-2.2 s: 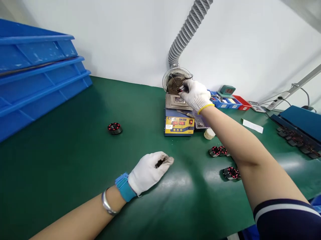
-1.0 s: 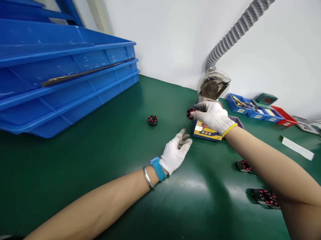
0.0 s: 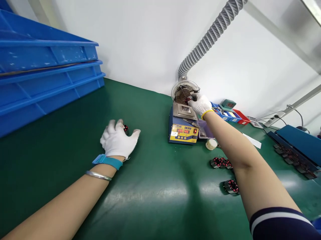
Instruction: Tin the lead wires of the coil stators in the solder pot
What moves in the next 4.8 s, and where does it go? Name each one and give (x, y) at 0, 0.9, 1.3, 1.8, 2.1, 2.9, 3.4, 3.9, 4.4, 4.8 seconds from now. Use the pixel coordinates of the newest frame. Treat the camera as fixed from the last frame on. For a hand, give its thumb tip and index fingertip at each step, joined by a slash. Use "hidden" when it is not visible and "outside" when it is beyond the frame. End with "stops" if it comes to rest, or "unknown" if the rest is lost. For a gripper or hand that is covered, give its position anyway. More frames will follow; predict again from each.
black stator with red coils: (191, 99) (187, 100) (186, 103) (189, 99) (194, 104) (213, 126) (232, 157) (251, 189) stops
black stator with red coils: (125, 129) (141, 134) (141, 134) (141, 134) (141, 134) (141, 136) (150, 146) (161, 159) (165, 155) (173, 150)
left hand: (138, 129)/(123, 120) (148, 136)/(144, 129) (148, 136)/(144, 129) (148, 136)/(143, 129) (148, 136)/(144, 129) (149, 138)/(140, 128) unknown
right hand: (189, 100)/(189, 97) (187, 102)/(188, 98) (186, 104)/(187, 99) (189, 102)/(189, 95) (192, 98)/(189, 99) (215, 126)/(214, 117) unknown

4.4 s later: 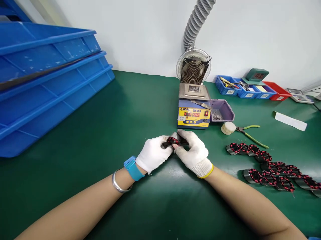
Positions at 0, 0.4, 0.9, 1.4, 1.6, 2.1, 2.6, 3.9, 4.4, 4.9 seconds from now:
black stator with red coils: (172, 141) (180, 136) (177, 138) (178, 137) (180, 136) (198, 102) (196, 77) (159, 125) (198, 84) (201, 83)
left hand: (172, 146)/(173, 140) (168, 139)/(165, 146) (169, 139)/(165, 149) (169, 143)/(168, 146) (163, 136)/(164, 139) (169, 143)/(170, 142) (175, 143)/(176, 144) (160, 132)/(160, 120) (176, 142)/(167, 120) (176, 141)/(169, 122)
right hand: (176, 145)/(176, 131) (180, 139)/(183, 128) (177, 141)/(180, 129) (178, 140)/(182, 129) (179, 139)/(184, 128) (196, 107)/(198, 95) (198, 83)/(196, 74) (155, 119)/(160, 126) (197, 86)/(199, 81) (199, 85)/(203, 83)

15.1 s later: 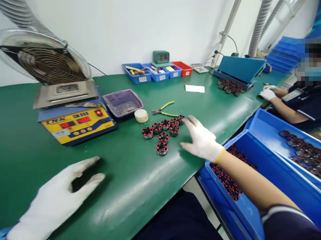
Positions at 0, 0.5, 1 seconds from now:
bunch of red coil stators: (174, 125) (168, 125) (167, 126)
left hand: (99, 173)/(94, 161) (103, 177)/(104, 162) (103, 176)/(104, 161)
right hand: (183, 146)/(183, 121) (164, 136)/(165, 120) (165, 138)/(164, 123)

